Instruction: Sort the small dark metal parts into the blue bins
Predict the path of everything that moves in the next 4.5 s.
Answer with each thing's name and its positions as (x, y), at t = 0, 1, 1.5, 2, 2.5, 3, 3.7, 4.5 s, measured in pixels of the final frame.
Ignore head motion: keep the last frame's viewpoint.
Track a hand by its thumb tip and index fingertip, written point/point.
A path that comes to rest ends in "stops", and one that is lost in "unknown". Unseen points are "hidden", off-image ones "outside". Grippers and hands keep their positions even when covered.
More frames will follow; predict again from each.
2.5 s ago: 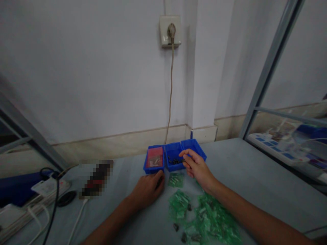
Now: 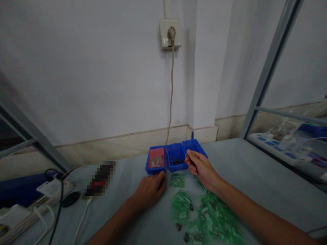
small dark metal part: (187, 153) (184, 156) (178, 165) (186, 156) (185, 155) (180, 161) (188, 154) (186, 154)
right hand: (189, 150)/(188, 160) (184, 157)/(185, 157) (179, 166)/(181, 164) (187, 153)/(185, 161) (187, 153)/(186, 159) (180, 162)/(183, 161) (188, 151)/(189, 163) (188, 151)/(187, 159)

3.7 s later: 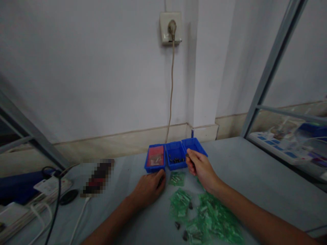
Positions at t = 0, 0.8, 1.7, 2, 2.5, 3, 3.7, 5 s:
small dark metal part: (188, 152) (186, 152) (183, 155) (185, 153) (187, 155) (184, 155) (179, 161) (181, 158)
right hand: (188, 149)/(188, 162) (188, 150)/(187, 158) (183, 155)/(186, 156) (186, 152)/(186, 157) (187, 150)/(188, 162) (185, 153)/(185, 157) (179, 162)/(180, 160) (182, 156)/(182, 157)

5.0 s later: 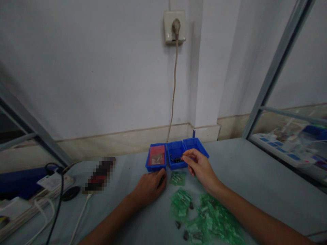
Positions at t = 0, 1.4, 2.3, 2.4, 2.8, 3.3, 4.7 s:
small dark metal part: (182, 157) (185, 153) (180, 160) (182, 158) (188, 154) (187, 155) (182, 159)
right hand: (184, 156)/(184, 157) (187, 152)/(185, 158) (180, 161)/(181, 161) (183, 158)/(183, 161) (189, 151)/(189, 161) (189, 151)/(188, 156) (183, 155)/(183, 164)

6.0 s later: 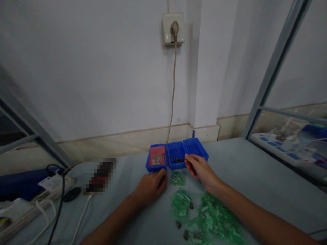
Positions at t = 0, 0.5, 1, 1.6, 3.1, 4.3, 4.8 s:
small dark metal part: (185, 158) (183, 161) (186, 189) (191, 189) (185, 177) (182, 173) (184, 174)
right hand: (185, 154)/(185, 163) (183, 157)/(184, 164) (192, 207)/(190, 202) (195, 193)/(191, 190) (190, 185)/(188, 183) (185, 176)/(183, 177) (186, 176)/(184, 178)

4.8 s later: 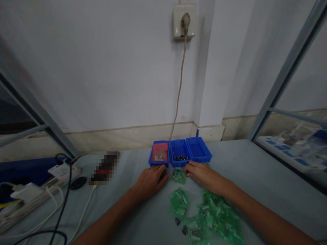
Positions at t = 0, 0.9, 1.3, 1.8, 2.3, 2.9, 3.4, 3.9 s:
small dark metal part: (186, 171) (186, 174) (188, 173) (189, 174) (188, 174) (189, 174) (189, 161) (185, 154)
right hand: (188, 174)/(186, 176) (189, 179)/(188, 177) (190, 178)/(188, 175) (191, 178)/(189, 176) (189, 179)/(188, 175) (187, 182)/(191, 178) (189, 165)/(189, 166) (187, 153)/(187, 155)

